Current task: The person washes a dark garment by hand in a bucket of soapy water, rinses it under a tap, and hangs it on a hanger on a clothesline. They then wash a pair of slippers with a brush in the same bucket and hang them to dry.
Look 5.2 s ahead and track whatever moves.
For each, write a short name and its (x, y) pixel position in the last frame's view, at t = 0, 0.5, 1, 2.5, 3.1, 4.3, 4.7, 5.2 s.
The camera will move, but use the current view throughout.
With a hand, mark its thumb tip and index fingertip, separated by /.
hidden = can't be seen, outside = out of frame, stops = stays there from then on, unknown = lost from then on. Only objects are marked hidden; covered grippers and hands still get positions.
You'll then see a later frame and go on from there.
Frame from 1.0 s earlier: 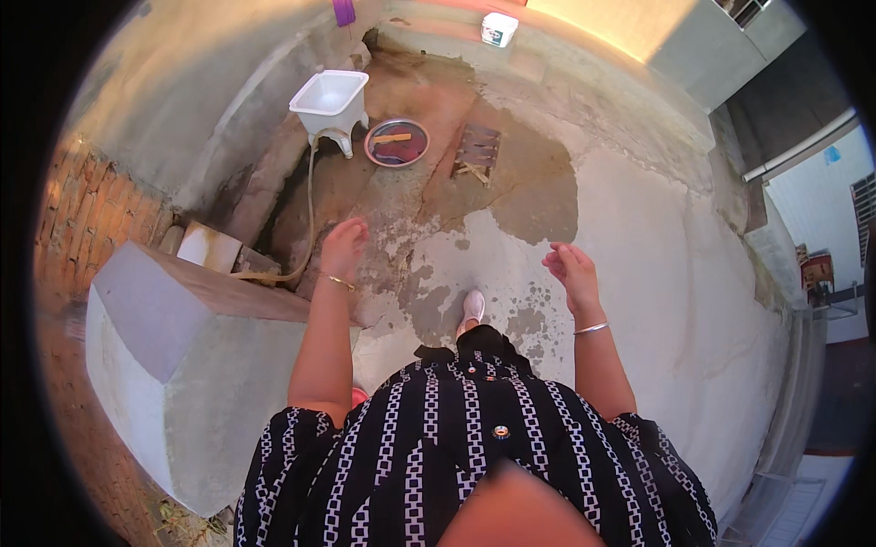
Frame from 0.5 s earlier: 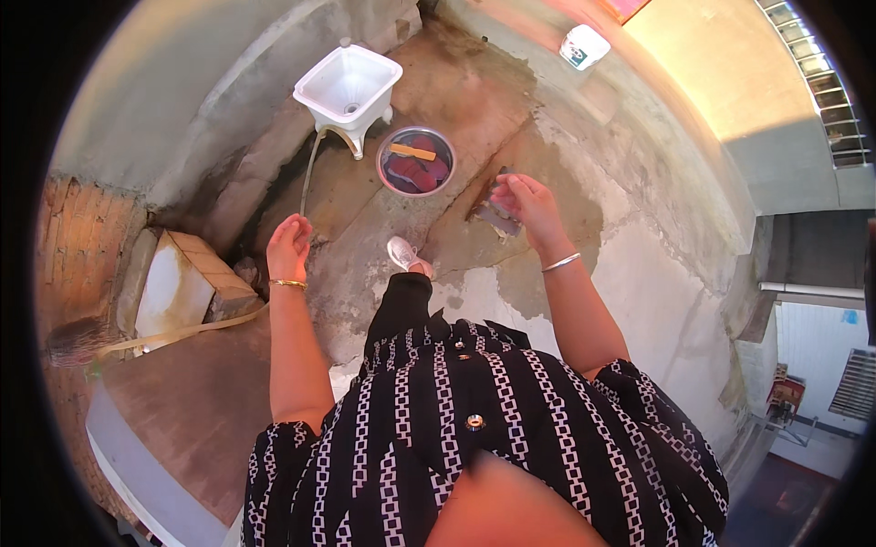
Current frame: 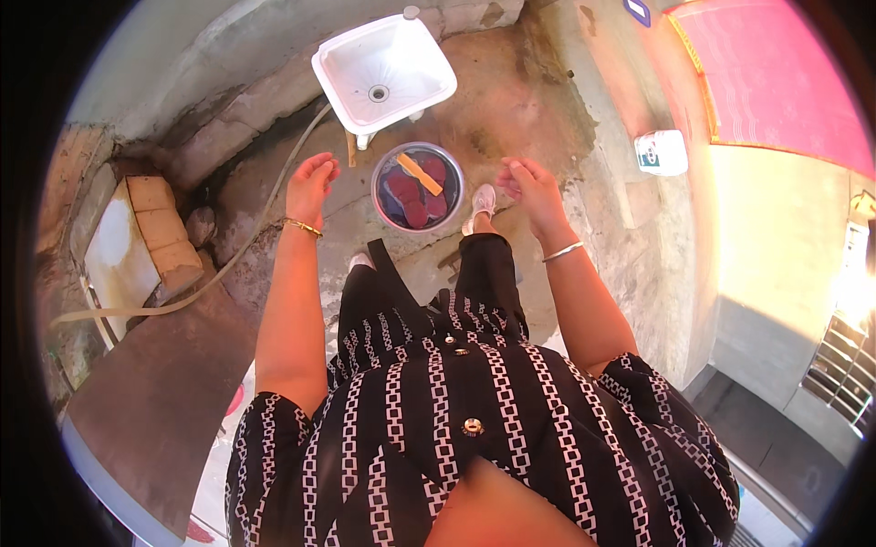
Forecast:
wooden scrub brush: (419, 174) (418, 173) (421, 170) (411, 204) (420, 202) (410, 187) (407, 167) (412, 179)
left hand: (329, 162)/(331, 155) (429, 211)/(412, 198) (415, 203)/(399, 190) (394, 201)/(406, 194) (390, 200)/(390, 203) (408, 202)/(410, 199) (411, 197)/(416, 194) (408, 197)/(410, 191)
right hand: (513, 164)/(501, 163) (434, 182)/(430, 167) (426, 185)/(420, 166) (417, 206)/(407, 196) (425, 206)/(420, 196) (416, 189)/(408, 182) (412, 172)/(406, 164) (419, 183)/(412, 175)

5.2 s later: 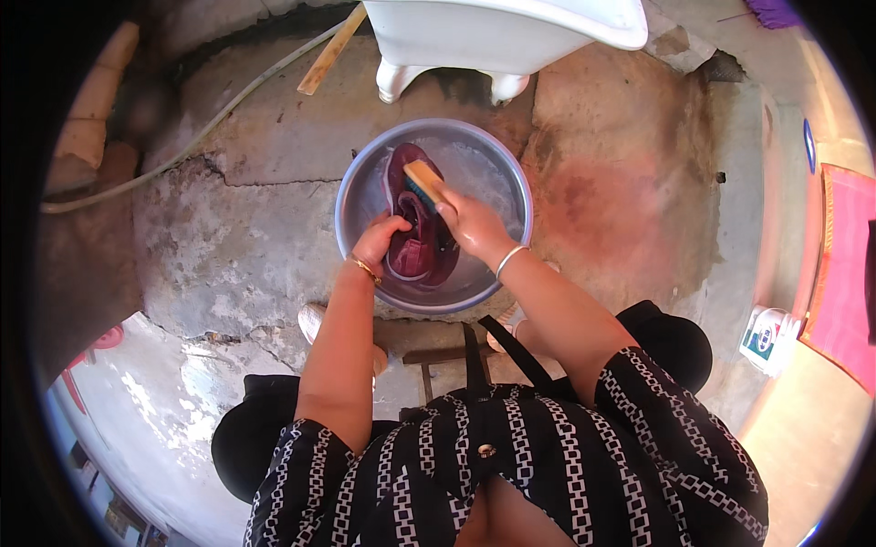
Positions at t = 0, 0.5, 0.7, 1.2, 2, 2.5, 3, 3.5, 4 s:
wooden scrub brush: (437, 191) (467, 192) (477, 184) (470, 195) stops
maroon slipper: (411, 212) (410, 216) (410, 225) (404, 224) (396, 211) (395, 173) (373, 156) (403, 169) (447, 190)
maroon slipper: (445, 254) (445, 254) (445, 242) (446, 212) (451, 191) (476, 197) (579, 192) (466, 148) (546, 304)
left hand: (408, 221)/(418, 211) (405, 228)/(407, 223) (409, 238)/(400, 228) (416, 223)/(387, 202) (418, 243)/(397, 202) (397, 203)/(398, 139) (375, 176)/(395, 104) (430, 151)/(416, 91) (504, 305)/(477, 169)
right hand: (441, 206)/(439, 184) (474, 217)/(484, 184) (462, 217)/(481, 178) (461, 215)/(438, 218) (442, 237)/(456, 217) (466, 208)/(432, 155) (606, 161)/(511, 56) (481, 151)/(499, 97) (634, 122)/(560, 41)

